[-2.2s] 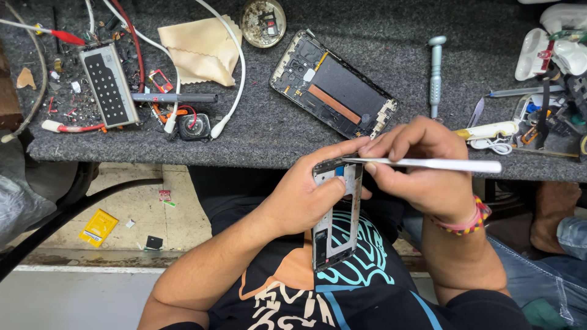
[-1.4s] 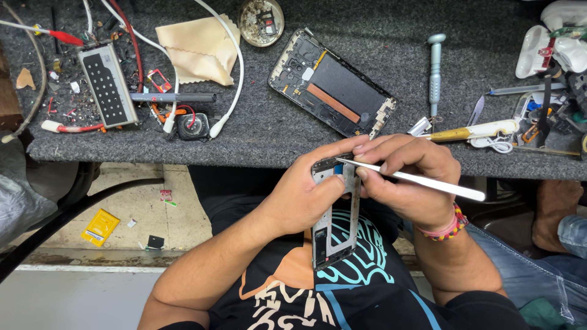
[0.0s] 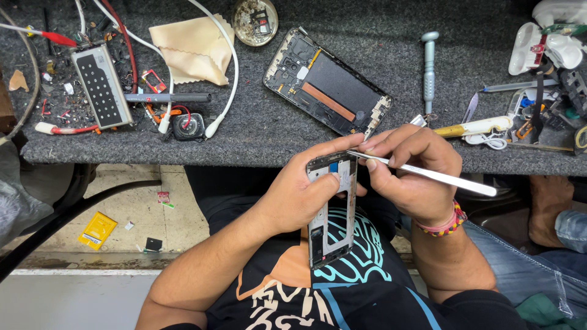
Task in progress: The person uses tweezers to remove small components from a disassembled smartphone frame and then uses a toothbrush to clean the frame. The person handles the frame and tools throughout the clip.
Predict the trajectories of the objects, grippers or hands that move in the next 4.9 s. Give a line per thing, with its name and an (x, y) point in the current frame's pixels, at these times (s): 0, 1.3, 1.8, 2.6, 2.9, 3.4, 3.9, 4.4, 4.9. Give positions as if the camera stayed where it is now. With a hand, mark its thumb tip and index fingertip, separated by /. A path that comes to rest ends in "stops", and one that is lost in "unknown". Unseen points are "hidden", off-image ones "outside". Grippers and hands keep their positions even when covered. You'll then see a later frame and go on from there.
silver smartphone midframe: (331, 210) (330, 206) (331, 205) (319, 173) (326, 161) (326, 168) (333, 183) (309, 167) (306, 157)
metal tweezers: (424, 172) (411, 203) (405, 237) (429, 245) (440, 243) (425, 254) (430, 256) (423, 255) (407, 236)
left hand: (335, 179)/(361, 139) (333, 177)/(360, 136) (331, 175)/(358, 135) (302, 138)/(317, 79) (311, 158)/(338, 101) (318, 161)/(337, 117) (313, 162)/(341, 130) (304, 158)/(304, 110) (311, 154)/(300, 100)
right hand: (372, 162)/(397, 163) (368, 179)/(393, 189) (368, 212)/(388, 221) (378, 229)/(381, 211) (386, 218)/(388, 199) (373, 223)/(387, 203) (377, 228)/(393, 216) (373, 235)/(382, 212) (354, 222)/(355, 208)

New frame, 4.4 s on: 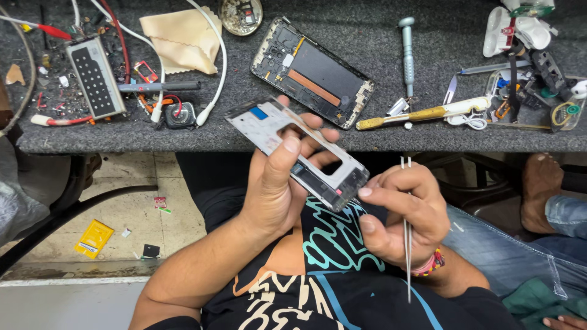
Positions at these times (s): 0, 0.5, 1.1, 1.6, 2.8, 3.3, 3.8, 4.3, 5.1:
silver smartphone midframe: (297, 154) (294, 146) (290, 146) (293, 147) (293, 144) (265, 118) (273, 125) stops
metal tweezers: (407, 229) (393, 215) (393, 218) (382, 234) (388, 225) (413, 208) (355, 208) (360, 194) (374, 183)
left hand: (291, 143)/(291, 102) (298, 139)/(287, 94) (299, 144)/(280, 91) (303, 145)/(282, 92) (293, 138)/(288, 93) (265, 142)/(283, 59) (282, 165)/(296, 74) (284, 166)/(297, 71) (281, 161)/(294, 65)
right hand: (361, 215)/(367, 191) (343, 206)/(343, 191) (342, 208)/(342, 193) (339, 207)/(346, 199) (352, 198)/(355, 191) (380, 191)/(381, 194) (326, 207)/(349, 196) (329, 193)/(352, 190) (341, 176)/(362, 180)

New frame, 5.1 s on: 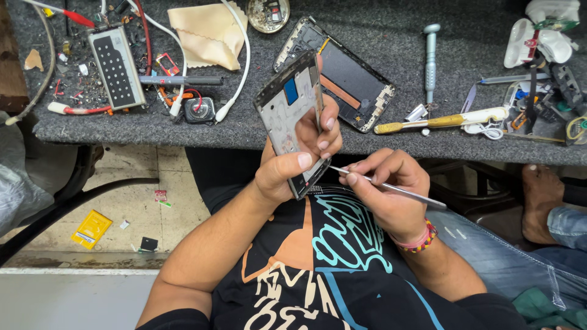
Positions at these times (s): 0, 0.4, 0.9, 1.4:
silver smartphone midframe: (293, 124) (292, 117) (334, 135) (352, 58)
metal tweezers: (387, 186) (417, 199) (413, 172) (406, 96)
left hand: (304, 159)/(318, 64) (295, 137)/(316, 64) (325, 137)/(344, 86) (247, 135)/(247, 113)
right hand: (354, 177)/(375, 183) (392, 174)/(394, 166) (380, 170)/(367, 159) (388, 100)/(386, 94)

